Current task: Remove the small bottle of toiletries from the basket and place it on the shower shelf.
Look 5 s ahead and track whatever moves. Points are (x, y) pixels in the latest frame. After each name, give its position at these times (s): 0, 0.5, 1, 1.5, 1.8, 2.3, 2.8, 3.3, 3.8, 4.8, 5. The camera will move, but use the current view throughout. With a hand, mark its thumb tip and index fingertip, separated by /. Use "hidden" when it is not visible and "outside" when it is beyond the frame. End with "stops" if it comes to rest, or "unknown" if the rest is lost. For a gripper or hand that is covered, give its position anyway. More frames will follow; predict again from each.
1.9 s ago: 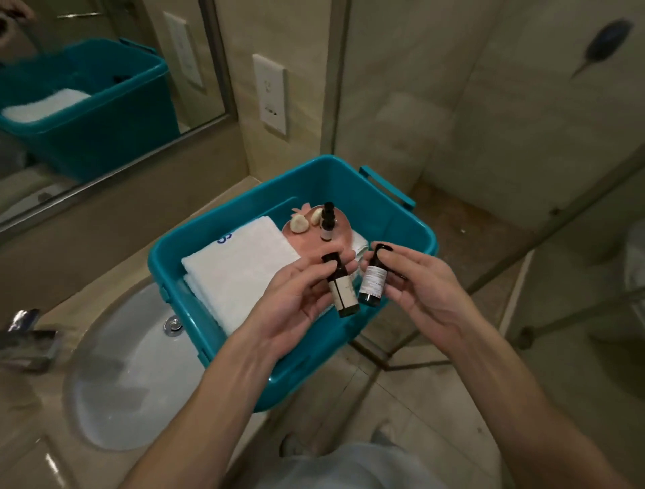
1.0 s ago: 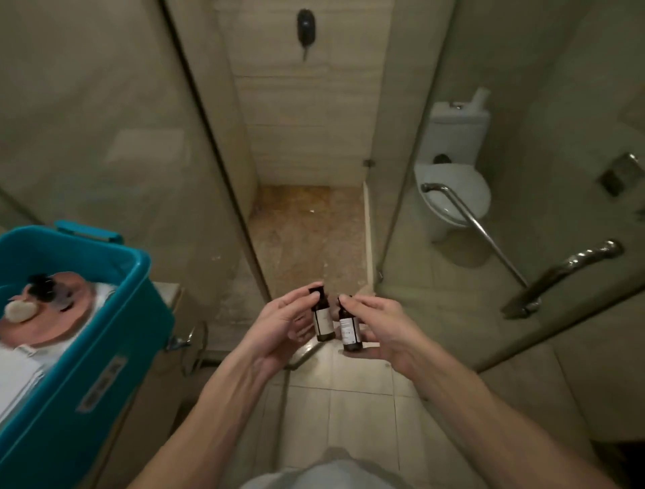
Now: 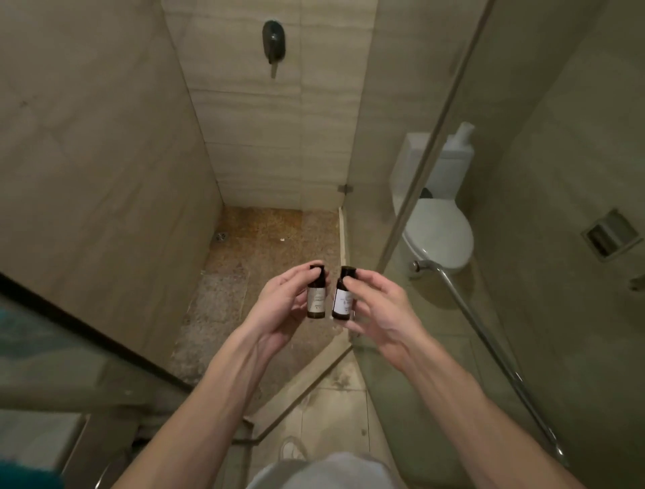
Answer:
small dark bottle with beige label: (316, 294) (266, 199) (224, 99) (178, 34) outside outside outside stops
small dark bottle with white label: (344, 295) (292, 186) (242, 84) (210, 26) outside outside outside outside stops
left hand: (319, 273)/(325, 264) (265, 180)/(267, 177) (220, 86)/(226, 91) (172, 19)/(178, 25) outside outside outside outside outside outside outside
right hand: (341, 282)/(344, 274) (292, 175)/(295, 170) (239, 77)/(239, 76) (208, 18)/(210, 18) outside outside outside outside outside outside outside

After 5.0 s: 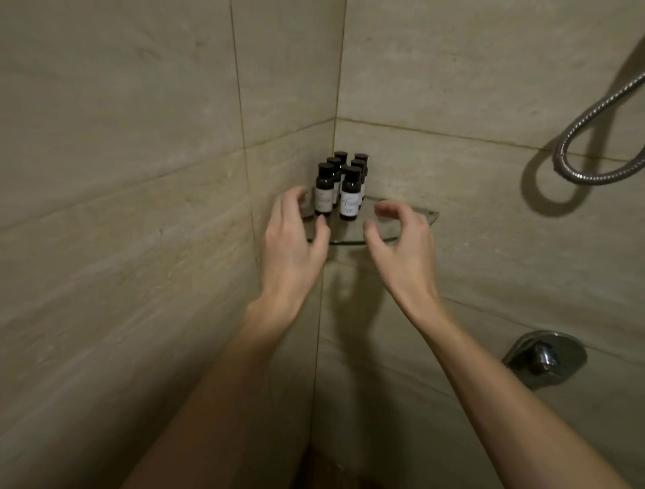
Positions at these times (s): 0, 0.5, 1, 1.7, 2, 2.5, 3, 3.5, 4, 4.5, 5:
left hand: (317, 217)/(302, 189) (304, 447)/(301, 427) outside outside outside outside unknown
right hand: (368, 222)/(375, 206) (392, 434)/(393, 422) outside outside unknown

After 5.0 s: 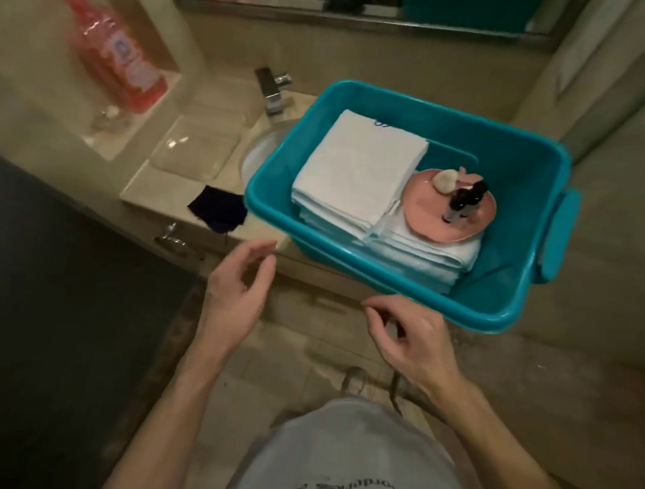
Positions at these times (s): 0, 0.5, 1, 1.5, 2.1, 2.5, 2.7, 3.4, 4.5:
small dark bottle with beige label: (474, 198) (474, 198) (474, 198) (474, 194) (452, 166) (420, 170) (416, 184) (464, 218) outside
small dark bottle with white label: (456, 207) (456, 207) (456, 207) (456, 207) (456, 207) (451, 207) (445, 202) (467, 261) outside
left hand: (272, 261)/(276, 241) (389, 176)/(398, 162) (459, 159)/(477, 154) (480, 188)/(491, 188) (464, 133)/(473, 130) (433, 129)/(430, 142) (433, 143)/(421, 163) (504, 165)/(480, 192) outside
right hand: (369, 310)/(365, 304) (430, 221)/(439, 204) (441, 206)/(459, 190) (463, 202)/(480, 199) (441, 200)/(466, 190) (439, 195)/(449, 193) (449, 185)/(450, 188) (487, 235)/(473, 235) outside

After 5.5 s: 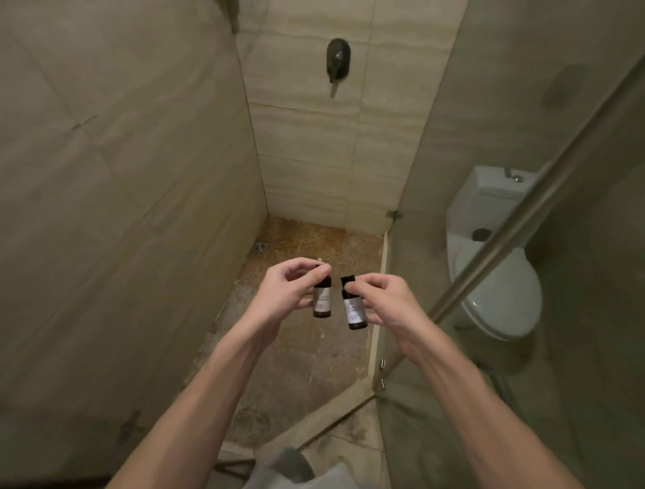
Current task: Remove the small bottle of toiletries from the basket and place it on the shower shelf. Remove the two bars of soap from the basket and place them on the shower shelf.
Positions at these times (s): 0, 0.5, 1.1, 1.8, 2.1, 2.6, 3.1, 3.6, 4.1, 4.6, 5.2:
small dark bottle with beige label: (321, 294) (295, 199) (233, 67) outside outside outside outside outside outside outside hidden
small dark bottle with white label: (354, 305) (339, 201) (273, 79) outside outside outside outside outside outside outside hidden
left hand: (328, 268)/(329, 271) (297, 181)/(298, 185) (234, 51)/(235, 57) outside outside outside outside outside outside outside (246, 137)/(250, 137)
right hand: (345, 284)/(343, 286) (335, 190)/(335, 187) (272, 69)/(274, 69) outside outside outside outside outside outside outside (286, 129)/(288, 129)

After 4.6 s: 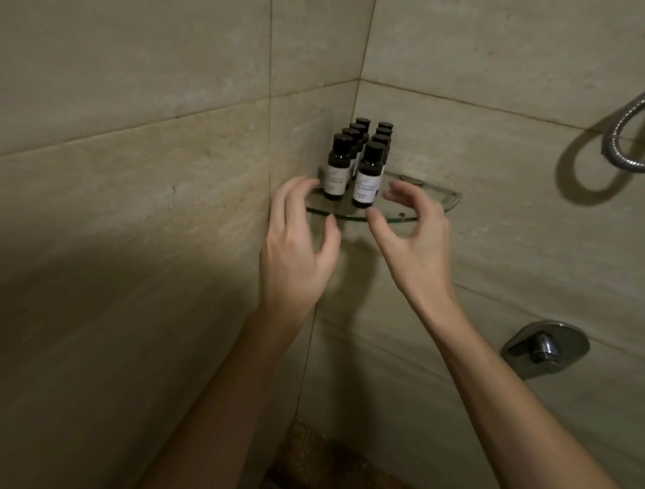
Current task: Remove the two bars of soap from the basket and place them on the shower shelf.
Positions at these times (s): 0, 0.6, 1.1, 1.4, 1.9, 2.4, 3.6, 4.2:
left hand: (325, 216)/(309, 183) (302, 455)/(309, 446) outside outside outside outside unknown
right hand: (371, 208)/(387, 183) (403, 488)/(402, 474) outside outside unknown

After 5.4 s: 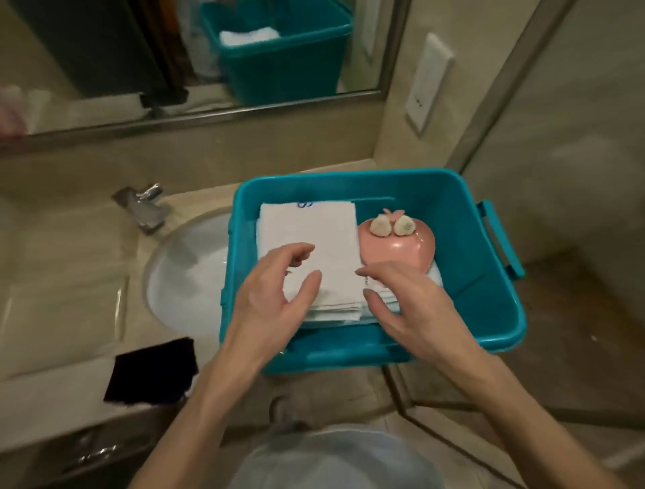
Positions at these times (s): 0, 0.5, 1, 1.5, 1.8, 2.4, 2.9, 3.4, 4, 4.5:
small white heart-shaped soap: (381, 226) (381, 226) (382, 228) (377, 214) (351, 223) (376, 286) outside outside outside outside
small white heart-shaped soap: (404, 226) (404, 226) (400, 223) (398, 224) (409, 214) (403, 300) outside outside outside outside
left hand: (316, 272)/(311, 248) (383, 229)/(384, 212) (380, 227)/(385, 211) (384, 208)/(378, 200) (346, 213)/(351, 228) (374, 287)/(378, 289) outside outside outside outside
right hand: (369, 291)/(361, 272) (407, 242)/(411, 223) (406, 218)/(406, 209) (394, 226)/(392, 220) (409, 215)/(407, 214) (413, 295)/(403, 290) outside outside outside outside

